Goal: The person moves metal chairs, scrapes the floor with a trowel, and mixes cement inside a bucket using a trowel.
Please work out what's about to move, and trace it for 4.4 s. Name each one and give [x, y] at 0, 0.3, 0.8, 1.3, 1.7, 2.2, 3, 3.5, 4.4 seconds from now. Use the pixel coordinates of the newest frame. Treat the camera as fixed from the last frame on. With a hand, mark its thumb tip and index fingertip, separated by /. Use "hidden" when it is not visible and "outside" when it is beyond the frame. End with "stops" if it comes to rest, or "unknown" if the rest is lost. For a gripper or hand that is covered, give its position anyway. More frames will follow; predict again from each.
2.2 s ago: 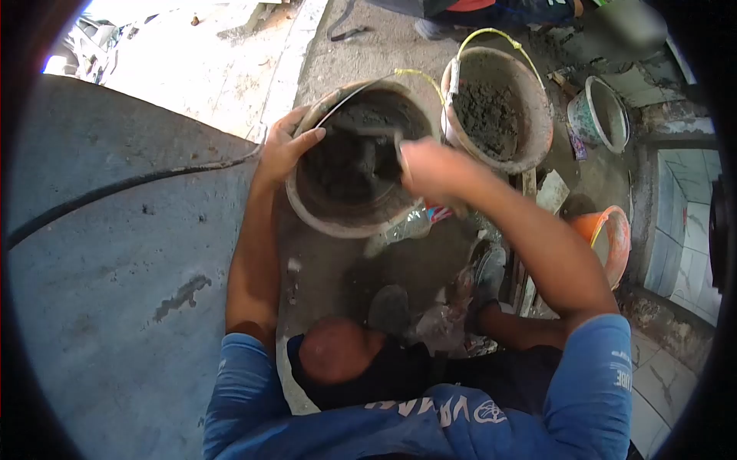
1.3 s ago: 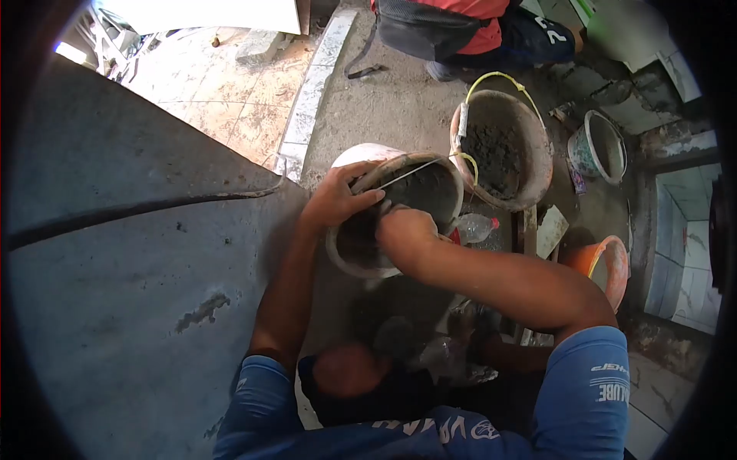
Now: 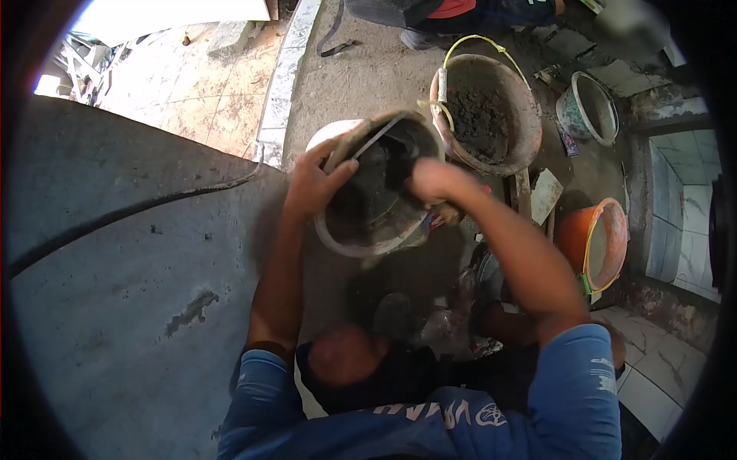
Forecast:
cement-stained pale bucket with thin wire handle: [375, 182] [379, 180] [377, 183] [367, 181] [365, 190] [356, 183] [347, 183] [350, 190] [356, 195]
wooden-handled trowel: [409, 175] [424, 193] [400, 205] [425, 172] [405, 208] [355, 240] [371, 157] [396, 153] [385, 237]
left hand: [351, 165]/[345, 141] [351, 166]/[346, 142] [343, 175]/[338, 148] [333, 181]/[325, 154] [327, 200]/[319, 174] [307, 197]/[299, 171] [302, 179]/[296, 157] [316, 191]/[309, 165] [315, 213]/[311, 181]
right hand: [412, 193]/[419, 190] [427, 211]/[436, 221] [391, 212]/[394, 222] [420, 197]/[427, 198] [404, 218]/[411, 230] [355, 237]/[358, 252] [386, 181]/[389, 181] [401, 202]/[403, 199] [383, 248]/[388, 257]

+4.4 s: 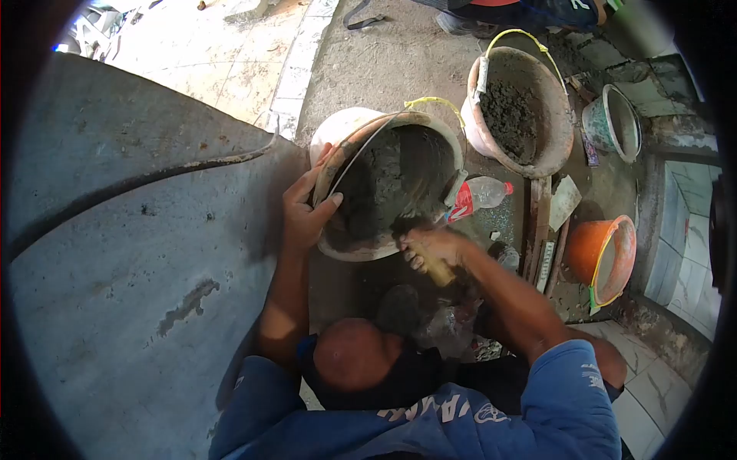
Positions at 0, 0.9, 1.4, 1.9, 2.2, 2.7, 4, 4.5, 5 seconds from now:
cement-stained pale bucket with thin wire handle: [386, 182] [373, 150] [369, 145] [379, 158] [391, 171] [389, 181] [379, 146] [376, 150] [380, 158]
wooden-handled trowel: [405, 228] [394, 210] [560, 161] [509, 163] [413, 192] [411, 208] [533, 181] [541, 164] [369, 192]
left hand: [338, 197]/[335, 160] [312, 152]/[301, 132] [314, 141]/[306, 124] [330, 158]/[320, 133] [348, 175]/[340, 141] [344, 196]/[337, 162] [327, 138]/[316, 127] [323, 142]/[317, 121] [319, 142]/[318, 120]
right hand: [402, 239]/[406, 249] [399, 214]/[400, 229] [567, 181]/[555, 188] [507, 194]/[517, 195] [430, 215]/[435, 212] [415, 227]/[416, 232] [545, 212]/[530, 217] [522, 202]/[534, 204] [381, 204]/[386, 183]

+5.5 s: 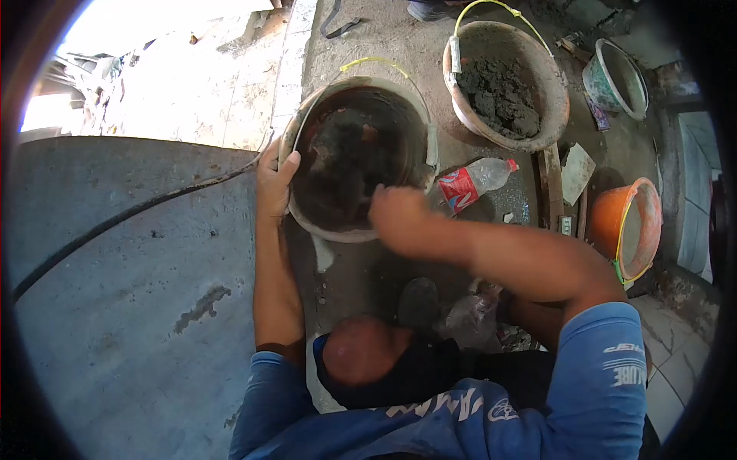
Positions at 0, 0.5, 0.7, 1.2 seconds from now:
wooden-handled trowel: [375, 190] [360, 199] [414, 230] [401, 133]
left hand: [297, 152]/[295, 131] [296, 150]/[292, 130] [299, 154]/[296, 133] [313, 153]/[306, 131]
right hand: [383, 213]/[383, 197] [405, 235]/[393, 205] [445, 245]/[431, 216] [425, 172]/[423, 166]

